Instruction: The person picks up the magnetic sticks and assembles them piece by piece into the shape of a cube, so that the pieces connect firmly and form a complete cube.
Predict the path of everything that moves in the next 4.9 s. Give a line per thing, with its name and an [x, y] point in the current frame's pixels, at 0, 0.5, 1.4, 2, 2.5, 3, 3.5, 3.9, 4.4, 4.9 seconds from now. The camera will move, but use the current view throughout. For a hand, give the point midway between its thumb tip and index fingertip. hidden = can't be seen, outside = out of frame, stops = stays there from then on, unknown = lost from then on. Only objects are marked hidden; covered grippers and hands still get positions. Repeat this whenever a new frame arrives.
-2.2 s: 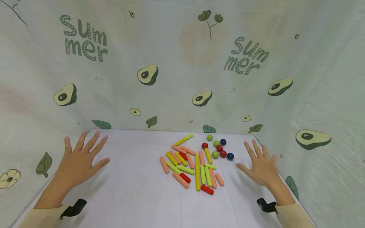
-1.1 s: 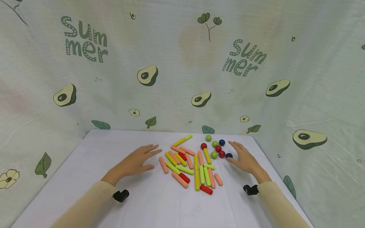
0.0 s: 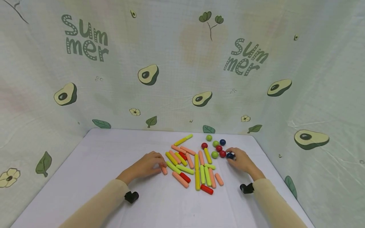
peach magnetic stick: [163, 168] [161, 170] [161, 174] [161, 176] [162, 177] [163, 179] [163, 180] [162, 184] [163, 192] [163, 193]
dark blue magnetic ball: [230, 156] [231, 158] [196, 173] [178, 185] [178, 180] [176, 179] [175, 179] [174, 177] [171, 177] [170, 177]
left hand: [164, 172] [162, 174] [162, 178] [162, 180] [163, 181] [164, 183] [163, 184] [163, 188] [164, 186] [168, 180]
right hand: [229, 157] [231, 160] [194, 177] [176, 188] [175, 183] [172, 181] [173, 181] [174, 180] [171, 179] [170, 179]

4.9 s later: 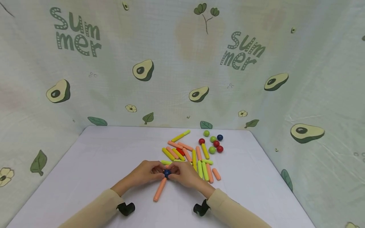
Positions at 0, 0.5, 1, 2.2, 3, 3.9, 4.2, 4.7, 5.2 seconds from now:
dark blue magnetic ball: [167, 173] [165, 174] [164, 173] [162, 172] [159, 171] stops
peach magnetic stick: [168, 167] [174, 168] [175, 170] [174, 173] stops
green magnetic ball: [212, 150] [212, 150] [212, 150] [212, 150] [212, 150] [212, 150] [211, 150] [213, 149] [195, 164]
red magnetic ball: [220, 149] [220, 149] [220, 149] [220, 149] [220, 149] [227, 149] [231, 149] [243, 152] [243, 152]
right hand: [168, 175] [175, 171] [178, 172] [178, 173] [178, 173] [215, 153] [212, 153] [212, 151] [194, 167]

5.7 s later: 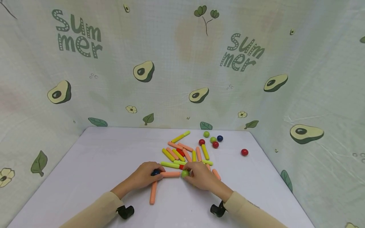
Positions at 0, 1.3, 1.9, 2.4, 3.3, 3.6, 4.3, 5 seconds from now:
peach magnetic stick: [153, 192] [156, 203] [167, 204] [167, 207] [168, 202] stops
dark blue magnetic ball: [156, 173] [149, 187] [153, 195] [151, 200] stops
peach magnetic stick: [171, 174] [163, 178] [161, 181] [158, 185] [154, 184] stops
green magnetic ball: [185, 174] [175, 169] [168, 167] [164, 170] [156, 168] stops
left hand: [164, 178] [160, 181] [159, 177] [164, 172] [156, 170] stops
right hand: [184, 177] [174, 171] [170, 169] [166, 171] [172, 168] [172, 170] stops

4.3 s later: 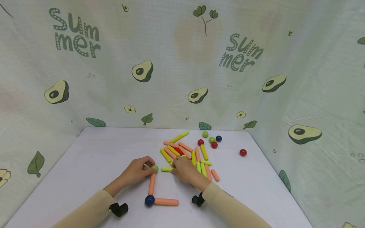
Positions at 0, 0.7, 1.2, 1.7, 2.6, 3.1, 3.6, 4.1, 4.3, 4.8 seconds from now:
red magnetic ball: [214, 145] [214, 145] [214, 145] [214, 145] [215, 145] [209, 149] [185, 169] [179, 171] stops
right hand: [171, 172] [169, 172] [168, 172] [170, 170] [215, 148] [208, 151] [182, 171] [177, 174] [176, 173] [176, 171]

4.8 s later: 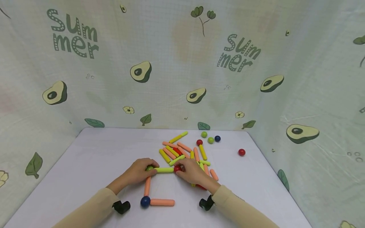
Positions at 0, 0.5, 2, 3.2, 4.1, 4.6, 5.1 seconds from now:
peach magnetic stick: [148, 186] [149, 175] stops
green magnetic ball: [210, 140] [210, 140] [211, 140] [209, 148] [183, 192] [179, 196] [180, 197]
left hand: [157, 172] [163, 185] [164, 204] stops
right hand: [175, 171] [175, 171] [213, 142] [207, 151] [181, 197] [179, 198] [203, 155]

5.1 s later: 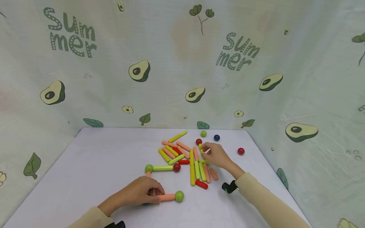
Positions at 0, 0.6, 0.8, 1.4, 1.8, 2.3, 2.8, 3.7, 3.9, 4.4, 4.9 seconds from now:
yellow magnetic stick: [202, 150] [202, 152] [203, 152] [204, 151] [205, 151] [205, 151] [206, 153] [188, 175] [185, 179] [182, 181] [179, 180]
right hand: [202, 155] [201, 149] [201, 150] [202, 150] [204, 151] [204, 151] [204, 154] [185, 173] [182, 176] [180, 178] [178, 179]

